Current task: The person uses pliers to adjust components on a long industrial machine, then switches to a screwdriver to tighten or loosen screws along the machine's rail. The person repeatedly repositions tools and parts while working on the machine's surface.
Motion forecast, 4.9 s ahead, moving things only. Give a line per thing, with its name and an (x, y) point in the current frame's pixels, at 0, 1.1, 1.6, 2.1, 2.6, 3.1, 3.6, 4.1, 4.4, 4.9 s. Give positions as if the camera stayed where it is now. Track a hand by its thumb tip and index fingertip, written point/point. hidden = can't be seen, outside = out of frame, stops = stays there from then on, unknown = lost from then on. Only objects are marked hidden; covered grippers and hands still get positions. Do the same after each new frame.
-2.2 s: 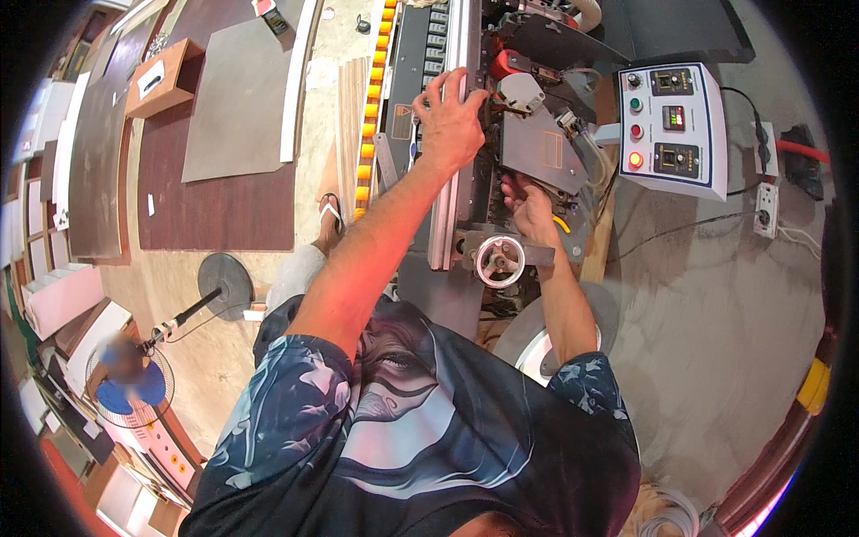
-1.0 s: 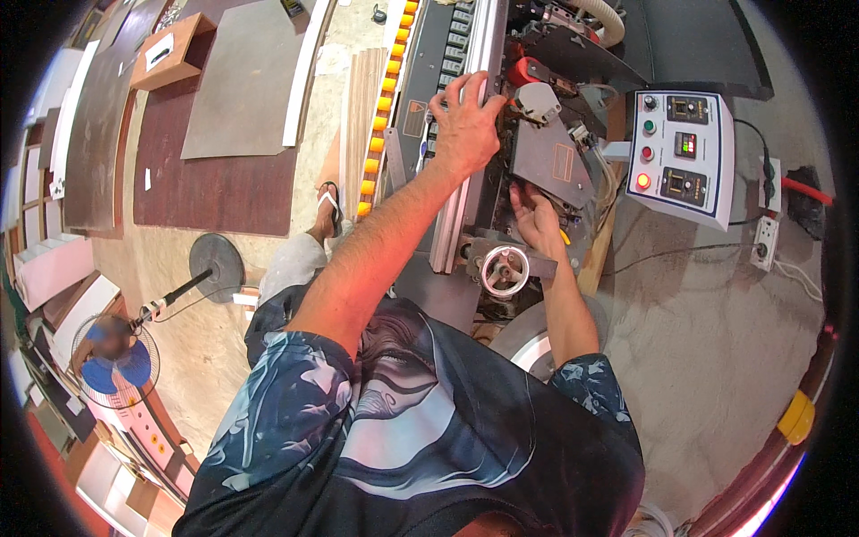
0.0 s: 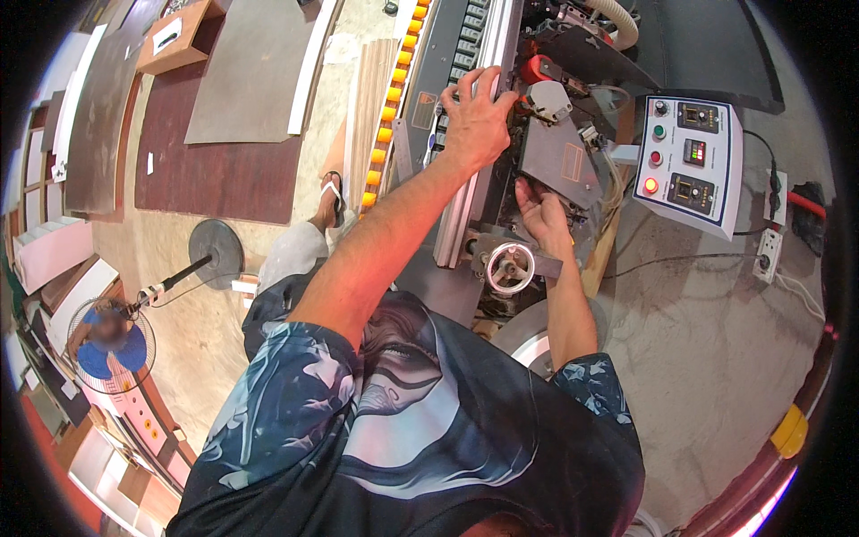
yellow-handled pliers: (568, 236) (568, 236) (568, 236) (568, 236) (568, 236) (548, 235) (543, 233) (542, 220) stops
right hand: (538, 185)/(532, 175) (531, 192)/(528, 185) (531, 191)/(530, 181) (530, 192)/(527, 184) (533, 201)/(529, 203) (538, 246)/(552, 239) (528, 251)/(537, 245) (532, 242)/(545, 227) stops

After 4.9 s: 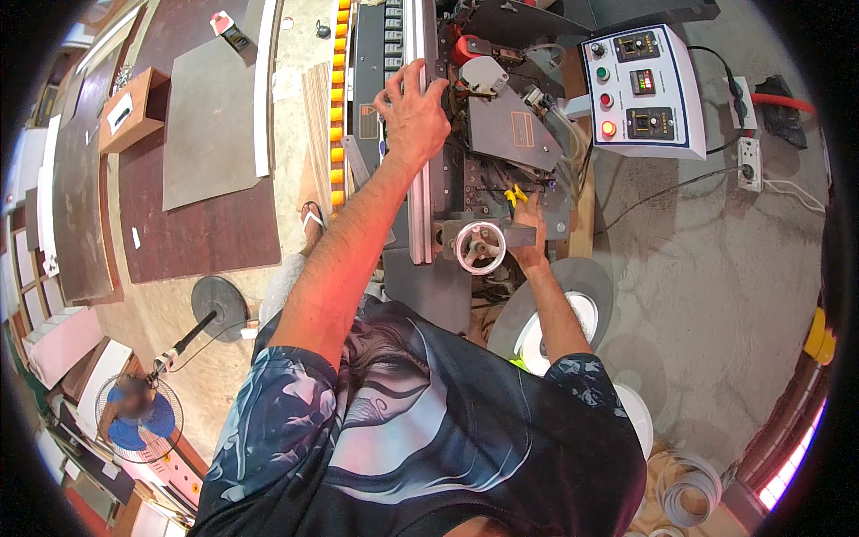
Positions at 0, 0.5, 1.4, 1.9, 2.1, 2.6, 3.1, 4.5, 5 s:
yellow-handled pliers: (515, 195) (513, 194) (512, 195) (508, 195) (509, 196) (509, 193) (511, 196) (509, 190) (519, 213)
right hand: (506, 219)/(519, 198) (508, 217)/(520, 199) (511, 226)/(516, 201) (507, 219)/(511, 195) (505, 219)/(507, 194) (509, 221)/(511, 196) (502, 226)/(516, 196) (501, 208)/(507, 203) (524, 226)/(528, 213)

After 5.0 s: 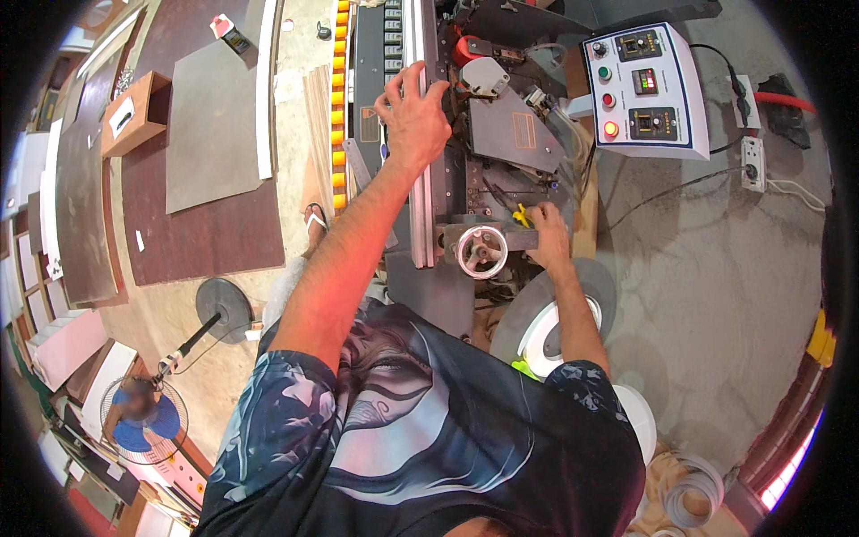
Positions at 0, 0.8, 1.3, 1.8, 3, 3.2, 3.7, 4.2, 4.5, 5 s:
flat steel ruler: (360, 169) (360, 169) (360, 169) (360, 169) (339, 215) (320, 198) (378, 152) (458, 114) stops
left hand: (436, 108)/(448, 86) (433, 108)/(446, 87) (430, 109)/(441, 88) (427, 97)/(429, 72) (294, 183)/(299, 172) (269, 218)/(281, 199) (330, 189)/(333, 176) (377, 86)/(370, 73) (381, 61)/(374, 39) (379, 57)/(379, 37)
right hand: (526, 227)/(530, 214) (483, 163)/(486, 167) (500, 181)/(499, 187) (434, 283)/(433, 282) (324, 220)/(316, 217) (302, 206)/(301, 200) (358, 185)/(350, 186) (443, 166)/(460, 160) (449, 158)/(461, 156) (451, 167)/(457, 163)

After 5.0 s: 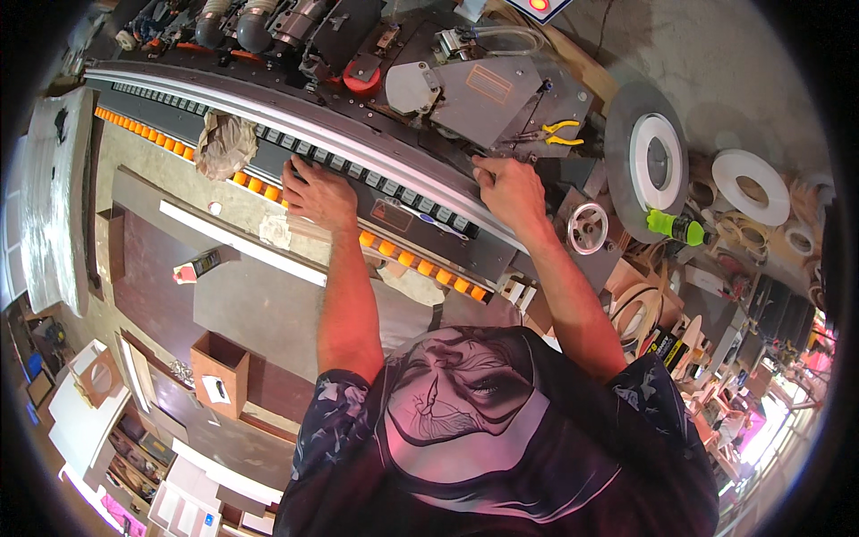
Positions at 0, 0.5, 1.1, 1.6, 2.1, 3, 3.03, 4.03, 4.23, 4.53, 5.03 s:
flat steel ruler: (450, 150) (451, 151) (454, 153) (450, 151) (454, 157) (443, 154) (441, 154) (392, 137) (394, 136) (402, 140) (403, 138)
left hand: (317, 166)/(295, 158) (317, 166)/(296, 157) (316, 166)/(294, 157) (315, 165)/(293, 157) (316, 165)/(295, 155) (317, 165)/(295, 156) (317, 165)/(295, 156) (338, 173)/(306, 155) stops
right hand: (481, 174)/(477, 162) (480, 172)/(476, 159) (475, 171)/(472, 164) (467, 170)/(469, 166) (480, 171)/(475, 159) (455, 179)/(461, 171) (452, 179)/(458, 172) (418, 154)/(431, 156) (421, 155)/(430, 155) (434, 165)/(440, 162) (429, 164)/(434, 165)

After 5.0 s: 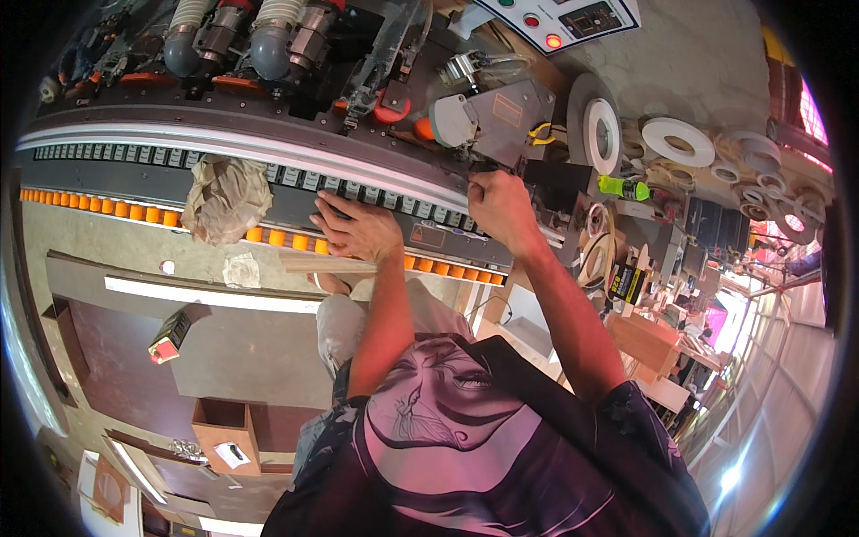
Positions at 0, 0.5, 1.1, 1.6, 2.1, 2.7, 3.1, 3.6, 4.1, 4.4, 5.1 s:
flat steel ruler: (459, 172) (460, 170) (454, 167) (450, 162) (453, 167) (448, 169) (463, 188) (636, 328) (448, 285) (448, 263) (462, 310)
left hand: (354, 204)/(319, 194) (356, 205)/(320, 194) (356, 203)/(320, 191) (355, 200)/(320, 190) (355, 201)/(320, 190) (357, 201)/(320, 190) (355, 202)/(319, 190) (337, 187)/(307, 184) (327, 204)/(276, 169) (319, 211)/(264, 172) (333, 213)/(290, 180)
right hand: (476, 190)/(473, 188) (484, 192)/(477, 184) (467, 185)/(463, 183) (458, 177)/(461, 174) (465, 183)/(463, 180) (467, 189)/(463, 186) (499, 227)/(495, 206) (596, 336)/(605, 333) (438, 303)/(441, 293) (440, 278)/(452, 264) (461, 320)/(460, 300)

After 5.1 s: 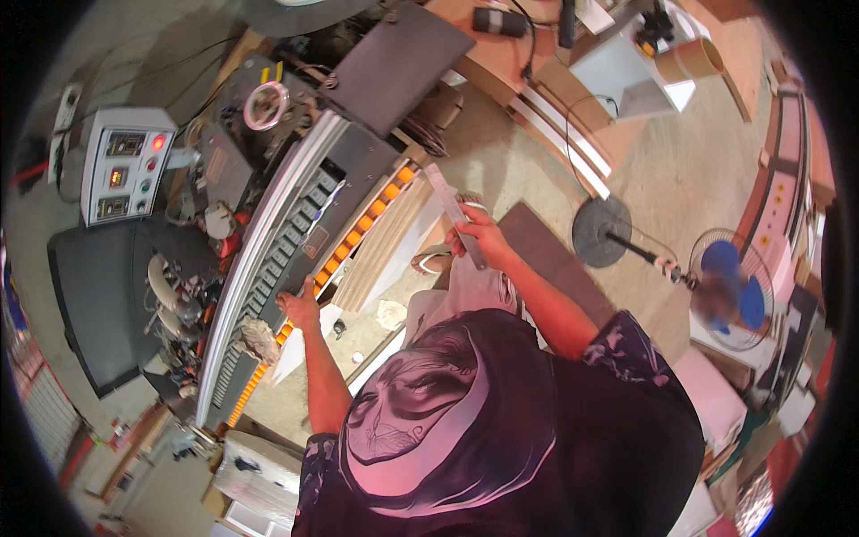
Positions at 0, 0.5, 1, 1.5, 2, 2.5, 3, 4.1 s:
flat steel ruler: (454, 212) (403, 263) (314, 261) (257, 212) (256, 208) (256, 207) (255, 211) (244, 224)
left hand: (308, 277)/(280, 292) (345, 259)/(347, 256) (275, 308)/(289, 306) (270, 297)/(279, 302) (269, 294)/(277, 300) (267, 296)/(275, 302) (268, 296)/(276, 302) (268, 290)/(275, 295)
right hand: (456, 225)/(448, 205) (424, 276)/(410, 258) (361, 278)/(335, 262) (264, 212)/(273, 201) (258, 202)/(263, 193) (263, 204)/(267, 195) (258, 205)/(262, 196) (256, 213)/(247, 212)

